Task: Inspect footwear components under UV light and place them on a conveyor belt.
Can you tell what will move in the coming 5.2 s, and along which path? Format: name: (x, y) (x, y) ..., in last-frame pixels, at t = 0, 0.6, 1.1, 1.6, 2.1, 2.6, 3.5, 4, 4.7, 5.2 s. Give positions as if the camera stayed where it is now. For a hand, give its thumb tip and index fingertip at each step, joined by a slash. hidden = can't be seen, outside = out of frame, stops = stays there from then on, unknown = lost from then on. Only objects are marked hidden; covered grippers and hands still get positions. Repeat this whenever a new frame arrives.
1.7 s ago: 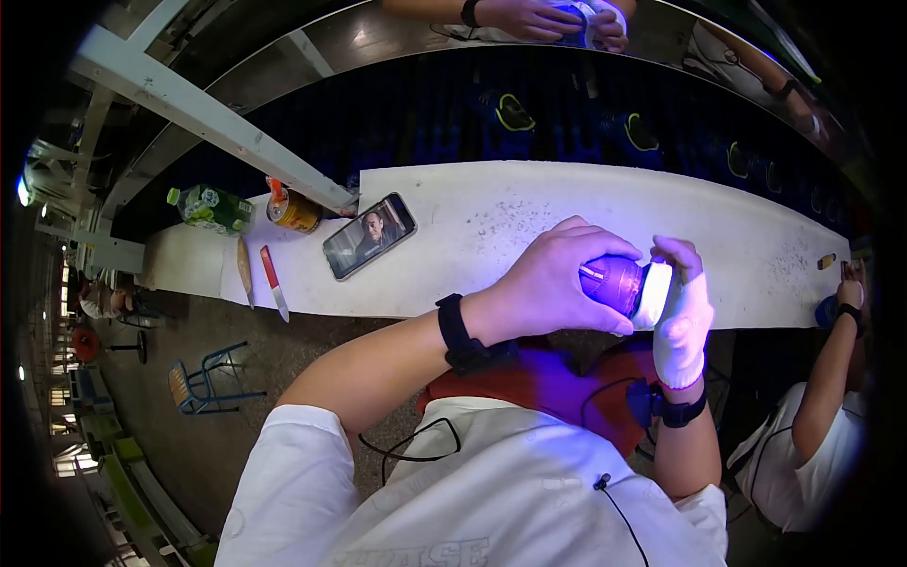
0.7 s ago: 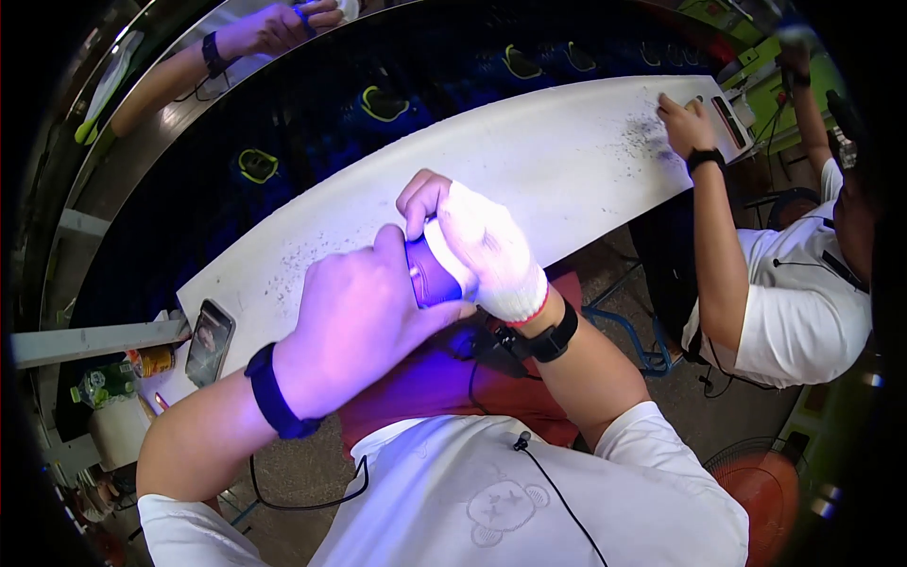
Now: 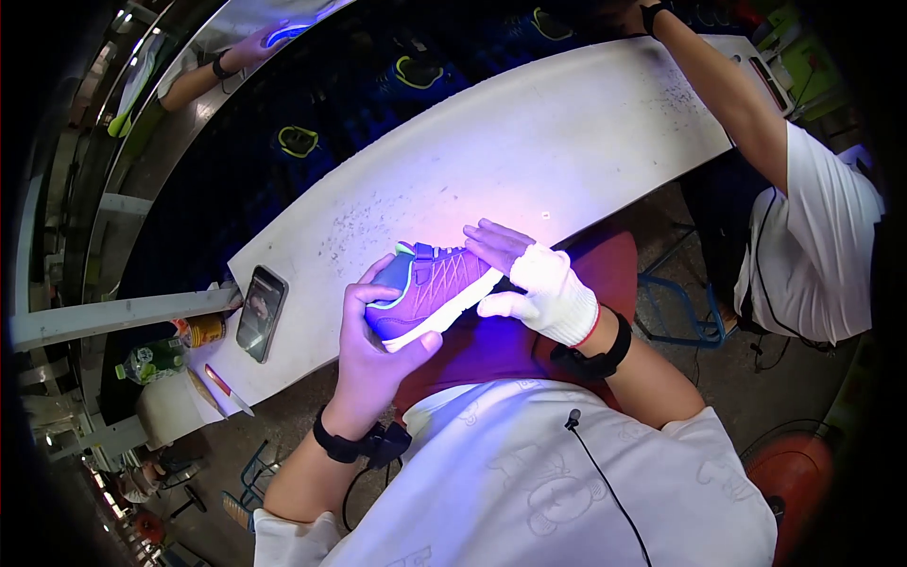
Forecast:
white and lime shoe sole: hidden hidden (88, 112) (124, 120) (502, 160) (514, 156) (552, 215) (506, 295) (484, 338) (459, 347)
blue shoe upper: hidden (261, 166) (261, 166) (261, 166) (261, 166) (285, 155) (390, 211) (448, 277) (452, 299) (450, 290)
right hand: (476, 315)/(476, 238) (541, 183)/(546, 185) (525, 179)/(534, 188) (527, 184)/(538, 191) (517, 194)/(522, 158) (530, 186)/(525, 159) (564, 238)/(563, 207) (521, 321)/(530, 293) (478, 358)/(504, 324) (464, 360)/(495, 324)

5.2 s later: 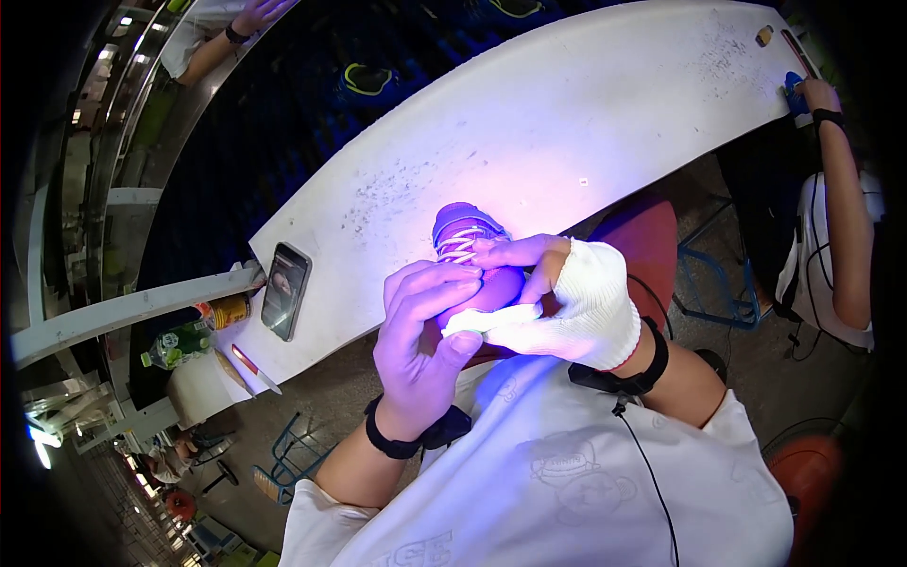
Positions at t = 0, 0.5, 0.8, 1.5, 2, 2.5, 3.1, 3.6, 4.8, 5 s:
white and lime shoe sole: (489, 320) (436, 335) (434, 334) (456, 324) (543, 314) (570, 300) (562, 226) (502, 215) (515, 288) (443, 290)
blue shoe upper: (475, 259) (435, 276) (434, 280) (429, 285) (498, 261) (529, 245) (466, 250) (422, 238) (464, 259) (413, 258)
left hand: (490, 335)/(461, 274) (469, 363)/(431, 303) (450, 349)/(417, 322) (450, 351)/(411, 266) (526, 317)/(504, 294) (573, 309)/(532, 284) (517, 277)/(498, 188) (497, 277)/(448, 198) (488, 299)/(467, 225) (458, 304)/(408, 246)
right hand: (490, 336)/(525, 297) (475, 324)/(473, 293) (465, 329)/(482, 286) (469, 314)/(482, 292) (526, 356)/(532, 286) (563, 329)/(576, 284) (633, 181)/(604, 183) (481, 159)/(482, 173) (503, 357)/(479, 200) (452, 309)/(468, 193)

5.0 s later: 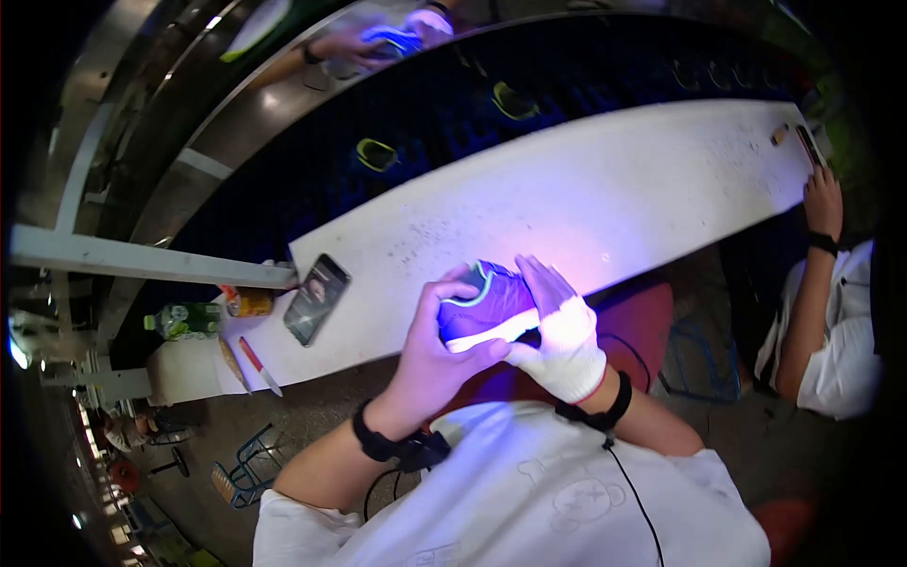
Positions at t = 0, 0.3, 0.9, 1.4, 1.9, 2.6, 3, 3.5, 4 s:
white and lime shoe sole: (493, 333) (426, 182) hidden hidden hidden hidden hidden hidden hidden
blue shoe upper: (486, 301) (337, 120) hidden hidden hidden hidden hidden hidden hidden
white and lime shoe sole: hidden (244, 23) (244, 23) (268, 39) (553, 259) (566, 255) (631, 276) (587, 338) (555, 355)
blue shoe upper: (376, 156) (376, 156) (376, 156) (376, 156) (361, 146) (448, 248) (502, 221) (536, 288) (541, 305)
left hand: (507, 345)/(472, 292) (361, 226)/(283, 196) unknown
right hand: (492, 351)/(528, 261) (597, 240)/(611, 211) (592, 229)/(600, 226) (589, 239)/(598, 237) (572, 246)/(583, 219) (567, 305)/(571, 278) (636, 284)/(641, 268) (591, 342)/(607, 317) (560, 368)/(576, 346)

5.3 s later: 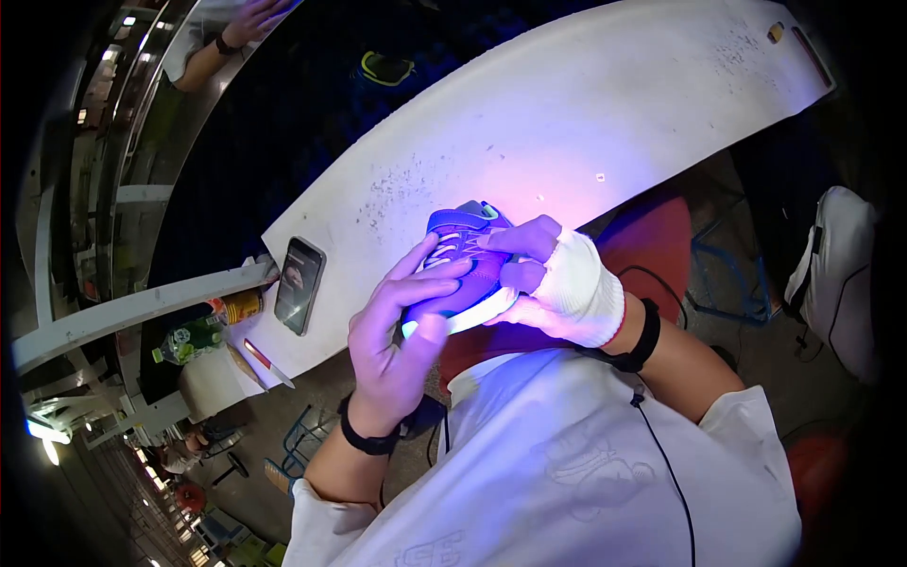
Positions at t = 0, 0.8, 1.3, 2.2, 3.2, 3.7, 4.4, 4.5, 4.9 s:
white and lime shoe sole: (465, 315) (480, 305) (561, 308) (589, 251) (503, 145) (614, 209) (488, 248) (417, 212) hidden
blue shoe upper: (461, 262) (455, 274) (544, 247) (580, 210) (464, 146) (569, 218) (453, 222) (380, 189) hidden
left hand: (443, 316)/(442, 287) (459, 324)/(412, 262) (536, 312)/(517, 275) (524, 292)/(511, 231) (508, 184)/(472, 139) (586, 250)/(531, 182) (424, 266)/(387, 241) (343, 263)/(288, 238) unknown
right hand: (495, 318)/(501, 278) (473, 312)/(487, 284) (540, 351)/(541, 283) (627, 233)/(626, 206) (440, 84)/(443, 98) (610, 134)/(545, 128) (545, 202)/(557, 137) (580, 160)/(591, 116) (577, 134)/(589, 124)

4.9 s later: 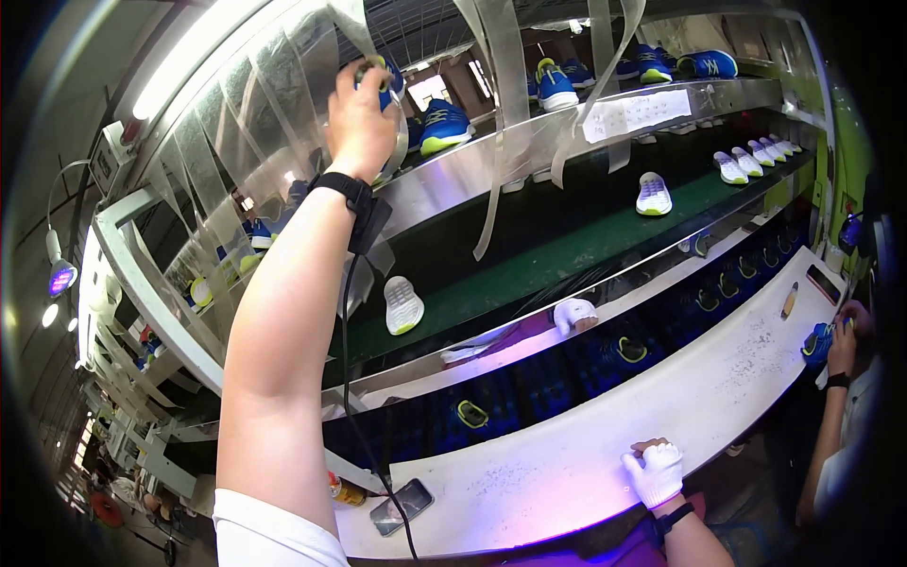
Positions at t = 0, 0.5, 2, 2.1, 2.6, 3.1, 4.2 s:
white and lime shoe sole: (402, 305) (405, 309) (647, 469) (647, 469) (630, 473) (604, 480) (568, 536)
blue shoe upper: (472, 417) (472, 417) hidden (455, 404) (541, 489) (564, 476) (569, 517)
left hand: (391, 113)/(383, 89) (404, 328)/(399, 313) (435, 392)/(437, 393) (454, 388)/(453, 390) (527, 484)/(529, 467) (583, 476)/(566, 462) (561, 552)/(557, 536)
right hand: (624, 458)/(634, 451) (629, 461)/(637, 456) (605, 454)/(616, 452) (614, 452)/(624, 449) (623, 508)/(628, 492) (646, 503)/(639, 489) (580, 544)/(592, 530)

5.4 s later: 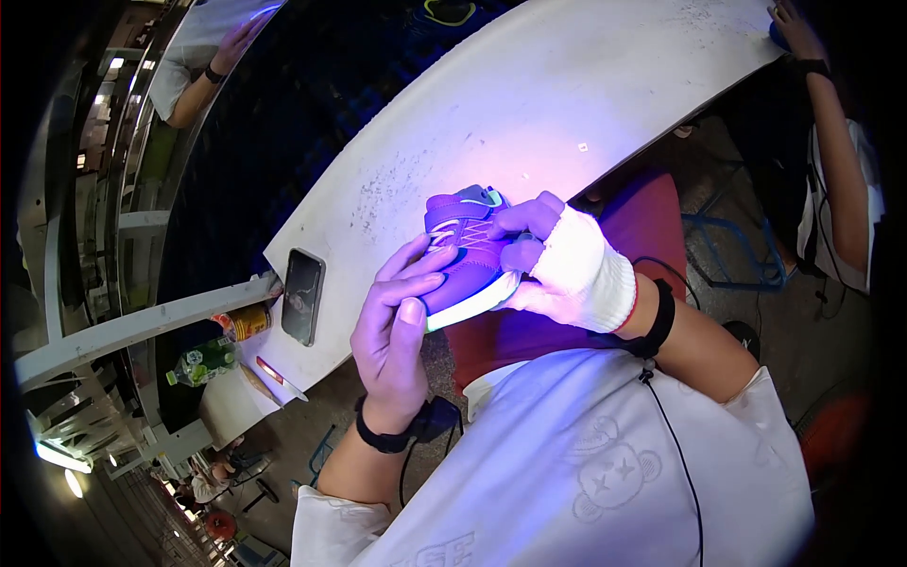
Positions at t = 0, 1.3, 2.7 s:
white and lime shoe sole: (475, 302) (516, 300) (452, 210)
blue shoe upper: (465, 252) (538, 224) (481, 170)
left hand: (420, 313)/(428, 280) (529, 300)/(506, 227) (514, 223)/(469, 125)
right hand: (502, 300)/(513, 261) (540, 338)/(538, 252) (516, 139)/(485, 88)

